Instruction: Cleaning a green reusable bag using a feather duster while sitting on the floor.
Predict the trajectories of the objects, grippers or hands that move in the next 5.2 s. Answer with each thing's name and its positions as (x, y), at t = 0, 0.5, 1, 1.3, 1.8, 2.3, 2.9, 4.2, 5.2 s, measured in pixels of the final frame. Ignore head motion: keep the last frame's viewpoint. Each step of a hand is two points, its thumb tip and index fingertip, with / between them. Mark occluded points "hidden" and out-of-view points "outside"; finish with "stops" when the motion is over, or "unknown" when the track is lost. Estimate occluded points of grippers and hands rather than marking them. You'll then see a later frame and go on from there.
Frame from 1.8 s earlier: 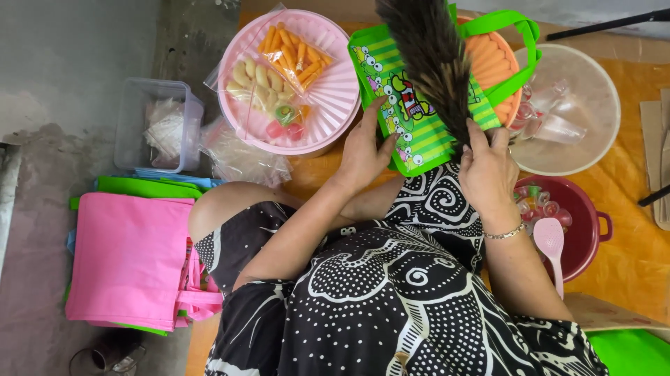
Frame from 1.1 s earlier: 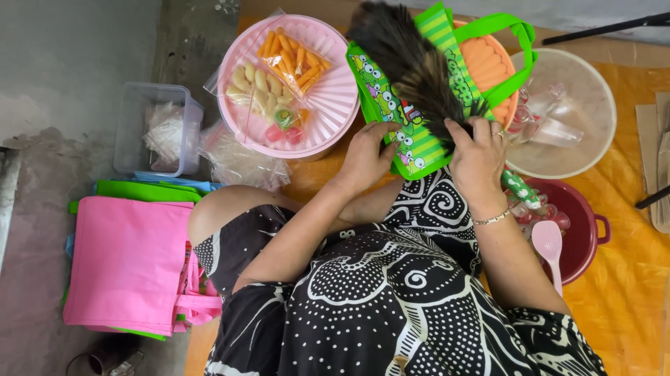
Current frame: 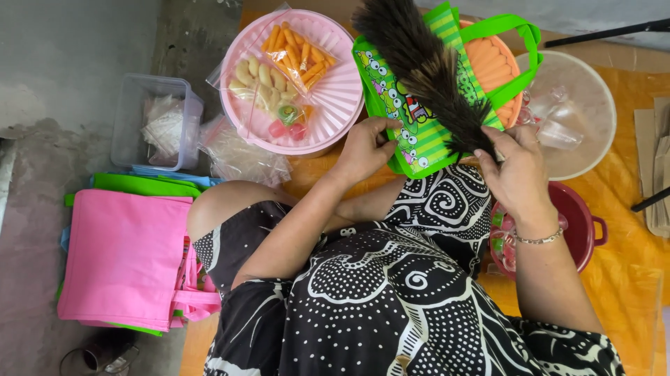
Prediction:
feather duster: (448, 102) (455, 102) (463, 153) (461, 157) (439, 97) (447, 102) (447, 102) (455, 90) (490, 110)
left hand: (395, 143)/(402, 126) (395, 144)/(400, 132) (395, 148)/(398, 125) (397, 147)/(396, 118) (397, 135)/(390, 89) (398, 137)/(375, 84) (393, 136)/(389, 104) (403, 136)/(381, 63) (401, 136)/(370, 74)
right hand: (479, 153)/(484, 126) (501, 160)/(505, 149) (484, 211)/(490, 231) (475, 219)/(474, 246) (466, 156)/(464, 133) (533, 127)/(554, 100) (494, 126)/(493, 107) (477, 128)/(479, 109) (506, 170)/(506, 143)

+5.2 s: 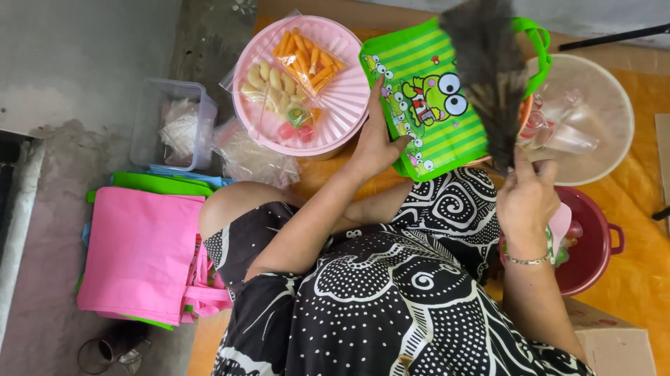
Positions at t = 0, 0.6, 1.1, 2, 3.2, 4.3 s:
feather duster: (499, 113) (485, 119) (513, 127) (484, 127) (556, 136) (472, 179)
green frog-print reusable bag: (434, 100) (435, 99) (435, 97) (436, 96) (439, 94) (451, 105)
left hand: (409, 138)/(379, 77) (409, 143)/(399, 92) (410, 141)/(406, 103) (410, 140)/(406, 105) (424, 83)/(410, 96) (424, 167)/(423, 163)
right hand: (516, 173)/(515, 146) (507, 184)/(511, 156) (532, 192)/(533, 163) (513, 185)/(512, 159) (557, 202)/(568, 179) (519, 225)/(511, 202)

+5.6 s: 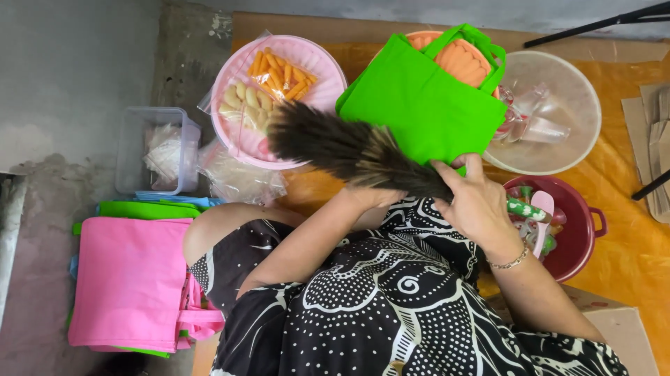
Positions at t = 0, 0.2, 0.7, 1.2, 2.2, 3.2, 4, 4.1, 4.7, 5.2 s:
feather duster: (396, 169) (412, 168) (515, 76) (423, 93) (447, 153) (543, 111) (590, 123) (490, 138) (452, 144) (527, 116)
green frog-print reusable bag: (421, 107) (423, 105) (418, 108) (425, 117) (423, 114) (422, 110) (431, 117) (422, 116) (429, 116) (419, 115)
left hand: (429, 177)/(429, 153) (437, 188)/(440, 156) (430, 175)/(421, 140) (442, 152)/(417, 124) (369, 113)/(374, 108) (373, 115)/(375, 105) (445, 186)/(478, 157) (438, 187)/(467, 159) (432, 183)/(453, 170) (412, 173)/(430, 164)
right hand: (438, 205)/(434, 165) (470, 194)/(464, 177) (491, 125)/(497, 116) (443, 139)/(445, 125) (499, 207)/(487, 184) (562, 173)/(560, 149) (599, 181)/(606, 160) (535, 207)/(530, 178) (507, 191)/(494, 167) (549, 171)/(547, 151)

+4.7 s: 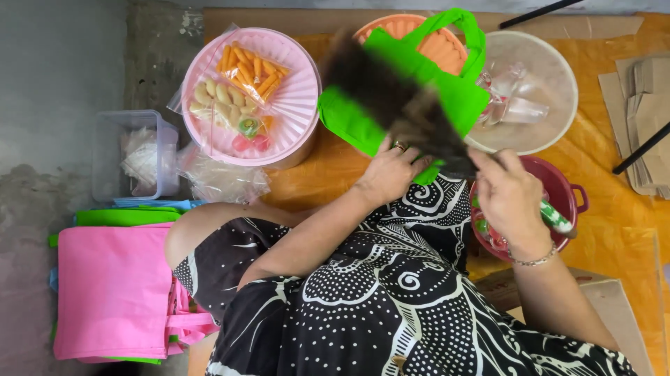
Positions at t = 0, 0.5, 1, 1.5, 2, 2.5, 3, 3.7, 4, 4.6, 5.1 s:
feather duster: (429, 131) (501, 98) (465, 122) (467, 125) (468, 125) (474, 129) (466, 137) (474, 133) (478, 129) (413, 148) (399, 136)
left hand: (413, 172)/(433, 157) (392, 163)/(409, 152) (354, 104)/(334, 74) (359, 105)/(327, 76) (346, 81)/(342, 75) (363, 54)/(356, 37) (331, 74)/(332, 68) (395, 78)/(388, 79) (410, 144)/(415, 139) (395, 166)/(377, 168) (401, 158)/(396, 157)
right hand: (486, 174)/(471, 151) (526, 152)/(523, 132) (495, 177)/(491, 152) (491, 177)/(490, 154) (492, 179)/(490, 155) (502, 189)/(499, 164) (490, 191)/(489, 168) (491, 190)/(491, 171) (516, 201)/(509, 171) (472, 182)/(456, 166) (454, 170)/(439, 155)

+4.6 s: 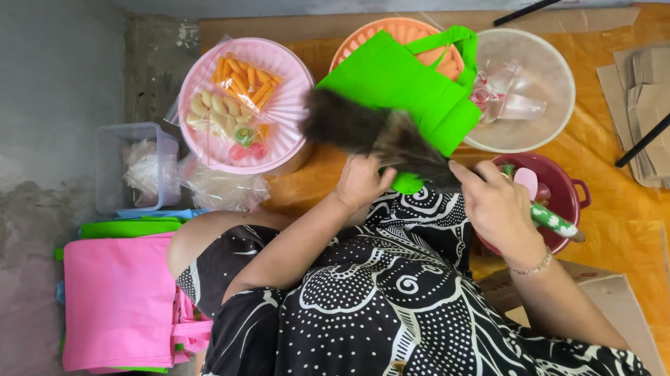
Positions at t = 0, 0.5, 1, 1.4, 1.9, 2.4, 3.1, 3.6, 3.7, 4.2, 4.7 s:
feather duster: (408, 149) (395, 138) (447, 117) (631, 88) (512, 112) (439, 151) (541, 117) (540, 95) (528, 106) (515, 100) (533, 79)
green frog-print reusable bag: (400, 102) (402, 107) (394, 114) (469, 38) (413, 113) (410, 120) (407, 114) (407, 119) (409, 117) (408, 121) (416, 74)
left hand: (392, 168)/(374, 171) (397, 160)/(393, 159) (375, 132)/(377, 121) (462, 24)/(499, 6) (403, 166)/(396, 148) (390, 157)/(384, 152) (372, 184)/(367, 185) (378, 149)/(371, 140) (379, 148)/(377, 143) (380, 138)/(381, 142) (381, 115)/(366, 110)
right hand: (468, 182)/(452, 167) (450, 170)/(435, 155) (493, 163)/(483, 139) (626, 156)/(634, 129) (532, 193)/(531, 164) (488, 209)/(481, 193) (559, 180)/(563, 161) (552, 158)/(555, 141) (525, 163)/(528, 159) (482, 168)/(492, 163) (490, 136)/(496, 121)

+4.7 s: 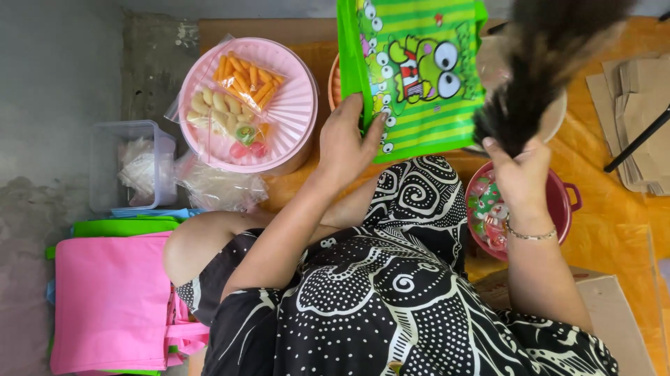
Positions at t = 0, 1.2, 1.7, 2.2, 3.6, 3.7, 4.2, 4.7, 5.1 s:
feather duster: (529, 84) (459, 96) (438, 108) (420, 117) (432, 146) (483, 117) (463, 110) (465, 108) (534, 108)
green frog-print reusable bag: (417, 75) (404, 96) (400, 92) (406, 93) (412, 110) (407, 110) (406, 117) (398, 116) (405, 107)
left hand: (382, 116)/(367, 111) (368, 133)/(356, 110) (367, 137)/(373, 124) (369, 137)/(372, 125) (378, 156)/(384, 140) (375, 151)/(383, 141) (379, 154)/(381, 141) (373, 88)/(376, 105) (357, 73)/(365, 90)
right hand: (486, 138)/(492, 123) (482, 153)/(482, 140) (468, 165)/(466, 149) (454, 171)/(447, 151) (482, 189)/(475, 166) (521, 177)/(518, 152) (504, 159)/(496, 133) (480, 182)/(479, 159) (545, 159)/(547, 145)

